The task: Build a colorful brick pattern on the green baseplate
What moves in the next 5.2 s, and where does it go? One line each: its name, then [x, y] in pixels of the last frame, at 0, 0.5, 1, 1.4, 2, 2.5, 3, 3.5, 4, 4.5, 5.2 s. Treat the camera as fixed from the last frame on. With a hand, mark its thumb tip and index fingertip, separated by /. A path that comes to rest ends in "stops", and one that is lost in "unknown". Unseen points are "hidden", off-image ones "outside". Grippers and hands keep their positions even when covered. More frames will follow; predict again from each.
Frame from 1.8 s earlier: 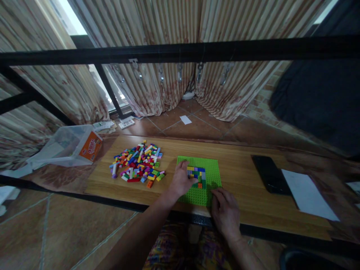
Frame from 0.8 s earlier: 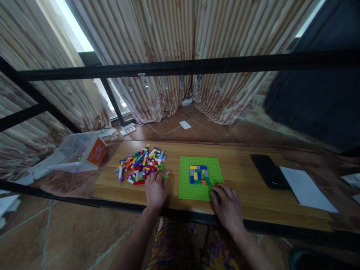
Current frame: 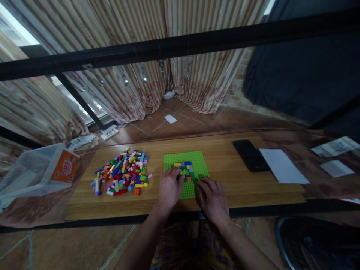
lime green brick: hidden hidden [188, 172] [188, 174] [172, 183] [157, 191] [144, 188] stops
orange brick: [138, 192] [138, 192] [138, 192] [138, 192] [138, 192] [138, 192] [138, 192] [135, 194] [175, 188] [196, 177] [203, 175]
left hand: [182, 176]/[183, 173] [176, 177]/[179, 172] [185, 171]/[190, 171] [185, 171]/[190, 173] [187, 169]/[189, 173] [153, 196]/[157, 192] [138, 201]/[135, 192] [135, 197]/[134, 196] [174, 192]/[175, 189] [186, 185]/[184, 173] [189, 182]/[186, 172]
right hand: [199, 189]/[197, 184] [199, 189]/[197, 184] [199, 189]/[197, 184] [199, 190]/[197, 184] [200, 190]/[197, 184] [200, 190]/[199, 186] [153, 199]/[149, 198] [147, 205]/[141, 200] [181, 195]/[175, 184] [198, 180]/[195, 174] [201, 178]/[202, 172]

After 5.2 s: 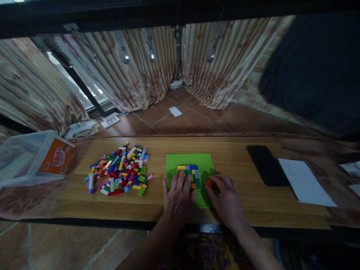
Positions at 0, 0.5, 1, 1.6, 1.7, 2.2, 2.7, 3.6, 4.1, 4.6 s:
orange brick: [209, 183] [194, 179] [193, 179] [193, 179] [193, 179] [193, 179] [194, 183] hidden hidden hidden
left hand: [193, 190]/[190, 177] [192, 193]/[190, 178] [192, 194]/[191, 178] [193, 193]/[190, 178] [192, 193]/[191, 179] [192, 194]/[191, 178] [191, 194]/[194, 183] [198, 198]/[199, 184] unknown
right hand: [208, 187]/[209, 179] [194, 183]/[191, 178] [193, 182]/[190, 178] [194, 182]/[193, 177] [194, 181]/[193, 178] [195, 181]/[191, 179] [193, 180]/[191, 180] [198, 176]/[195, 174] [177, 175]/[175, 174] [145, 190]/[140, 192]

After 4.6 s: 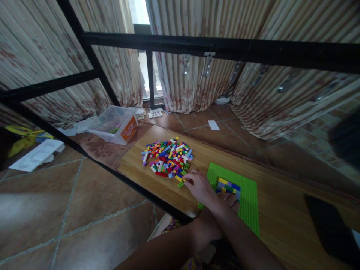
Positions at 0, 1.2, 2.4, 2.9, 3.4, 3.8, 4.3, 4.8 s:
right hand: [186, 182]/[181, 181] [229, 186]/[228, 176] [235, 192]/[229, 190] [243, 193]/[239, 188] [239, 191]/[237, 186] [238, 190]/[237, 187] [238, 190]/[235, 187] [260, 190]/[253, 184]

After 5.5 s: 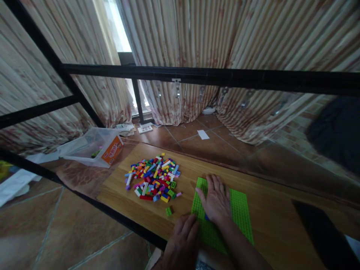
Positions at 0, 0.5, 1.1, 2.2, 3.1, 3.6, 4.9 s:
left hand: [197, 236]/[201, 224] [199, 238]/[201, 223] [202, 241]/[201, 225] [194, 255]/[203, 238] [194, 249]/[203, 235] [144, 181]/[144, 174] unknown
right hand: [199, 188]/[208, 176] [198, 187]/[208, 176] [200, 194]/[211, 179] [214, 206]/[221, 192] [215, 202]/[221, 189] [212, 198]/[218, 186] [212, 197]/[218, 186]

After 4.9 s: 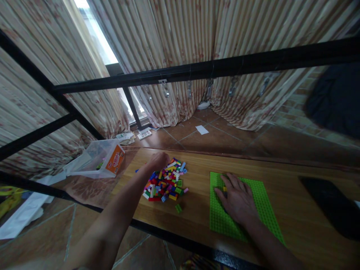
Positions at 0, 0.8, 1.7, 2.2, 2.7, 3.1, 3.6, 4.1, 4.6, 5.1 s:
multicolored cluster of joined bricks: hidden hidden hidden hidden hidden hidden [180, 184] [204, 214] [204, 214] [206, 215]
right hand: [218, 188]/[222, 176] [218, 188]/[221, 176] [218, 188]/[222, 176] [218, 188]/[221, 177] [218, 187]/[221, 176] [218, 187]/[221, 177] [226, 184]/[225, 177] [216, 213]/[206, 212] [213, 207]/[213, 219] [211, 207]/[210, 218]

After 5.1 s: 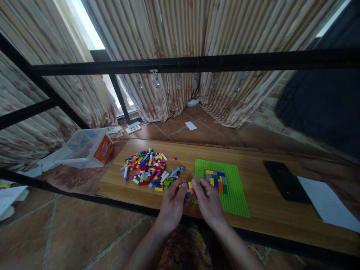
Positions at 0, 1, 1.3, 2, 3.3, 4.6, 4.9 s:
multicolored cluster of joined bricks: [189, 188] [184, 191] [173, 189] [174, 189] [174, 184] [176, 183] [172, 184]
left hand: [189, 183]/[188, 187] [184, 182]/[183, 190] [173, 185]/[174, 188] [177, 191]/[175, 191] [172, 189]/[174, 188] [172, 188]/[175, 190] [168, 188]/[171, 190]
right hand: [193, 181]/[192, 191] [193, 180]/[193, 193] [185, 180]/[186, 185] [190, 181]/[187, 180] [180, 185]/[178, 186] [181, 187]/[176, 183] [179, 184]/[174, 180]

